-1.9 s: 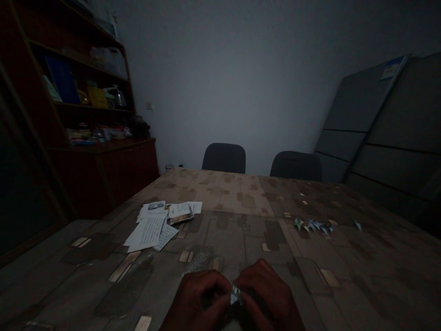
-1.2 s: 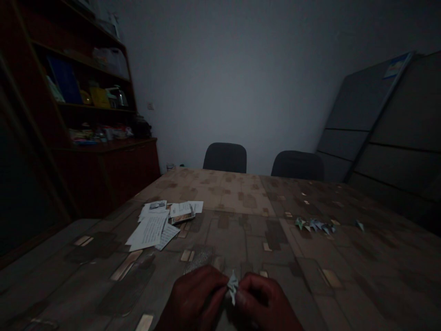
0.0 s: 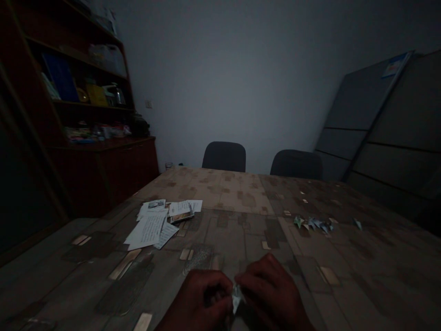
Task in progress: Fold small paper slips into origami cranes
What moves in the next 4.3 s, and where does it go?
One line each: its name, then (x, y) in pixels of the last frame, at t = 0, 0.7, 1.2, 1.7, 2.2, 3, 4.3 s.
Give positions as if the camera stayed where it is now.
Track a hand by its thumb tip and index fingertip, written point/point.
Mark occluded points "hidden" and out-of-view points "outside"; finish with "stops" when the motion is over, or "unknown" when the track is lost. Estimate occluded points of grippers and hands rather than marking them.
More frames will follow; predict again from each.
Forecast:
small folded paper crane: (236, 296) (230, 290) (234, 290) (235, 288) stops
left hand: (227, 300)/(235, 307) (222, 287)/(227, 294) (224, 289)/(229, 298) (223, 288)/(229, 299) (225, 291)/(230, 304) (225, 289)/(230, 297) unknown
right hand: (244, 289)/(237, 283) (239, 290)/(230, 296) (238, 296)/(232, 288) (234, 295)/(230, 289) (235, 293)/(233, 298) (241, 287)/(238, 288) (242, 286)/(238, 293)

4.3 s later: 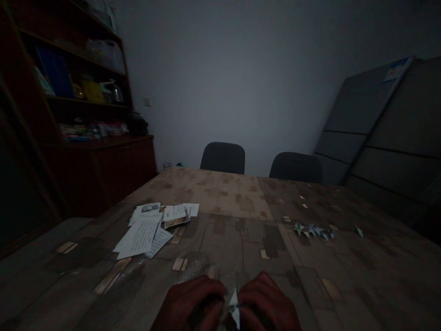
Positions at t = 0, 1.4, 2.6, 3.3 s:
small folded paper crane: (234, 306) (231, 315) (230, 315) (233, 308)
right hand: (238, 303)/(234, 311) (238, 312)/(237, 322) (235, 314)/(236, 312) (235, 309)/(236, 316)

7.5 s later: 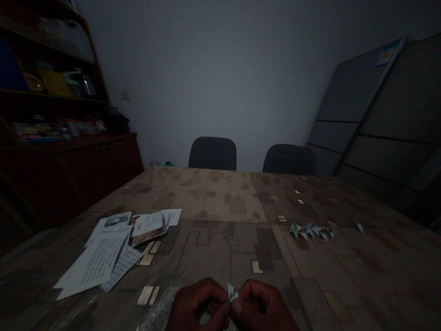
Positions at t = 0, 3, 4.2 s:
small folded paper crane: (232, 294) (258, 319) outside
right hand: (227, 304)/(243, 313) (259, 315)/(262, 311) (249, 328)/(245, 329)

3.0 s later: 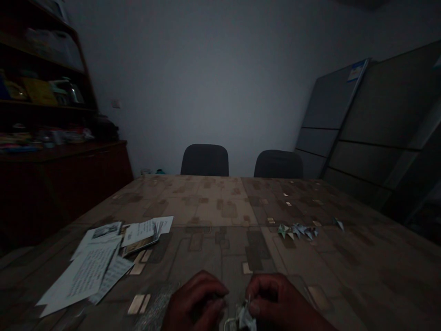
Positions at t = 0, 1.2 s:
small folded paper crane: (246, 315) outside
left hand: (221, 304)/(229, 303) (218, 323)/outside
right hand: (246, 310)/(251, 308) (239, 327)/(235, 329)

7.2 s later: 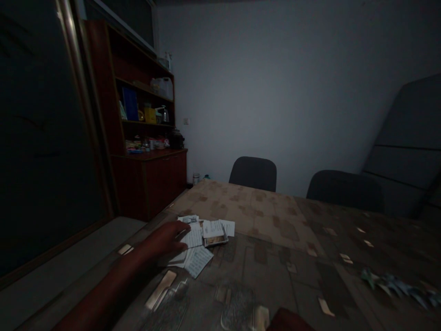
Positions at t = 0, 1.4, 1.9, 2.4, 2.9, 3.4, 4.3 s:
white printed paper slip: (187, 237) (221, 243) (259, 314) outside outside stops
left hand: (182, 243)/(189, 231) (225, 250)/(218, 219) outside/(252, 275) outside/(268, 321) outside outside outside

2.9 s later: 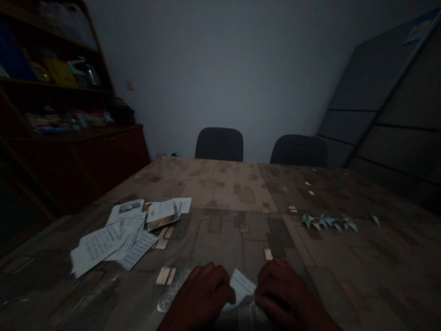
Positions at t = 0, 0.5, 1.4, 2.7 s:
left hand: (221, 295)/(227, 300) (222, 298)/(223, 302) (217, 290)/(222, 290) (232, 292)/(229, 302)
right hand: (255, 297)/(256, 305) (254, 287)/(257, 294) (255, 284)/(257, 289) (265, 296)/(257, 294)

